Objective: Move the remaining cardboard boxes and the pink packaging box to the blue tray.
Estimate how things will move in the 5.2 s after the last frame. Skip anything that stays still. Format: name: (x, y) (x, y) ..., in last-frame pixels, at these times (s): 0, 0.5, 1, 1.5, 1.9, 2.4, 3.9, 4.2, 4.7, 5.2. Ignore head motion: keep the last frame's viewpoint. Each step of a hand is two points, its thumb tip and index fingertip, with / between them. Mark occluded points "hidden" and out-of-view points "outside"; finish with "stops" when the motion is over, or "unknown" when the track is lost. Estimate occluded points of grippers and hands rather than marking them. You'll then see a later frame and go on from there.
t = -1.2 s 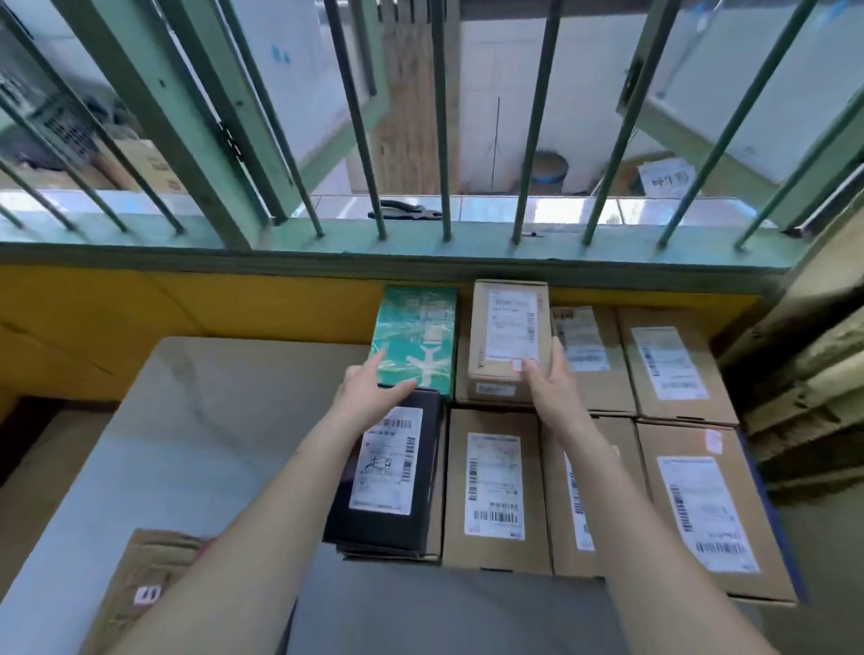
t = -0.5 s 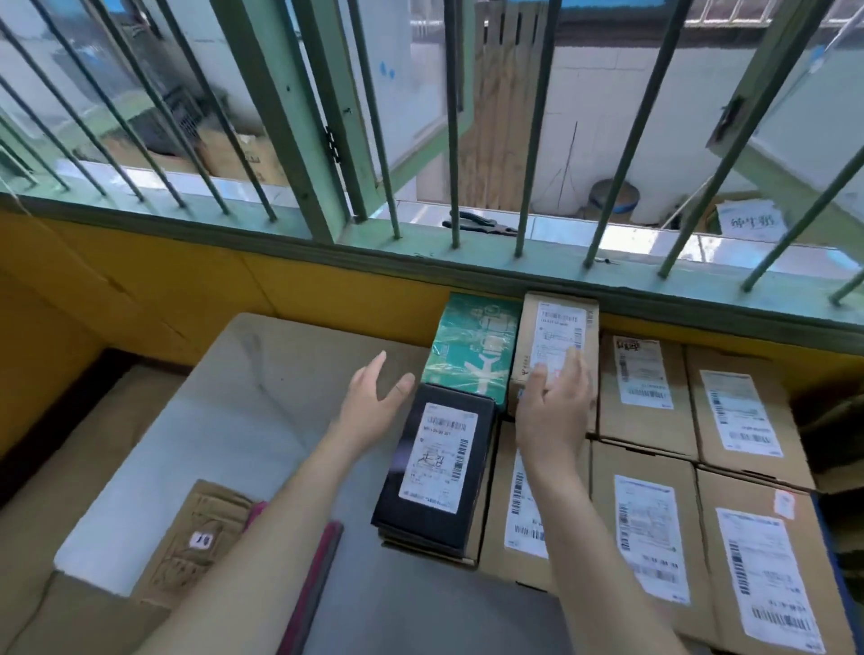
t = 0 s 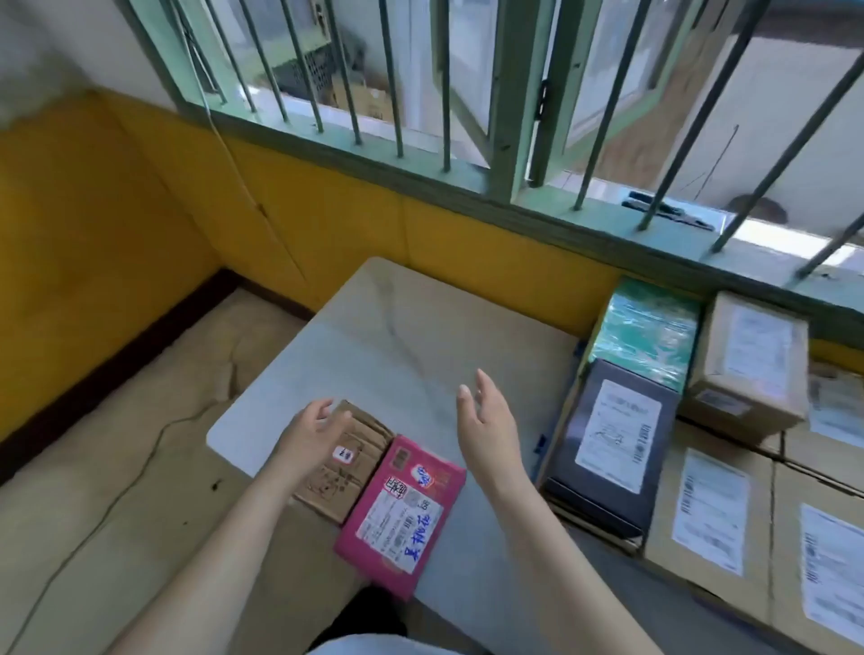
crumpled cardboard box with cartoon print: (343, 462) (334, 457) (341, 391) (630, 382) (783, 471) (733, 467) (727, 475) stops
pink packaging box: (401, 515) (401, 515) (401, 515) (401, 515) (401, 515) (401, 515) (622, 364) outside outside outside
left hand: (350, 410)/(334, 397) (294, 465)/(284, 457) (309, 397)/(312, 394) (572, 383)/(570, 393) (685, 433)/(675, 441) (614, 449)/(602, 414) (557, 358)/(546, 339) outside/(861, 402) outside (847, 401)/(811, 374)
right hand: (460, 386)/(478, 364) (365, 425)/(383, 407) (372, 374)/(383, 353) (642, 414)/(704, 387) (826, 506)/(838, 474) (770, 500)/(794, 495) (702, 365)/(739, 342) outside outside outside

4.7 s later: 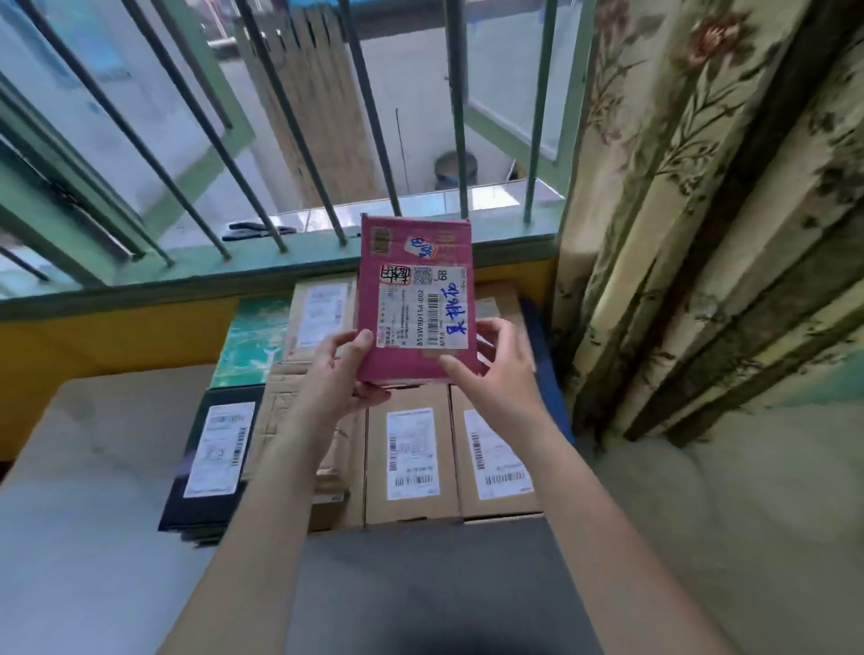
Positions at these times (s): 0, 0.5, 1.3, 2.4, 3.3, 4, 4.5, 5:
pink packaging box: (417, 300) (403, 327) (396, 318) stops
left hand: (371, 335)/(366, 337) (333, 337)/(321, 326) (398, 368)/(396, 348) (181, 483)/(208, 498) (163, 496)/(209, 517) (175, 483)/(192, 502) (213, 355)/(227, 378) (251, 356)/(250, 372)
right hand: (442, 359)/(473, 325) (422, 366)/(446, 323) (512, 363)/(528, 348) (514, 479)/(555, 488) (385, 493)/(400, 519) (343, 517)/(352, 538) (494, 347)/(524, 344) (504, 337)/(512, 359)

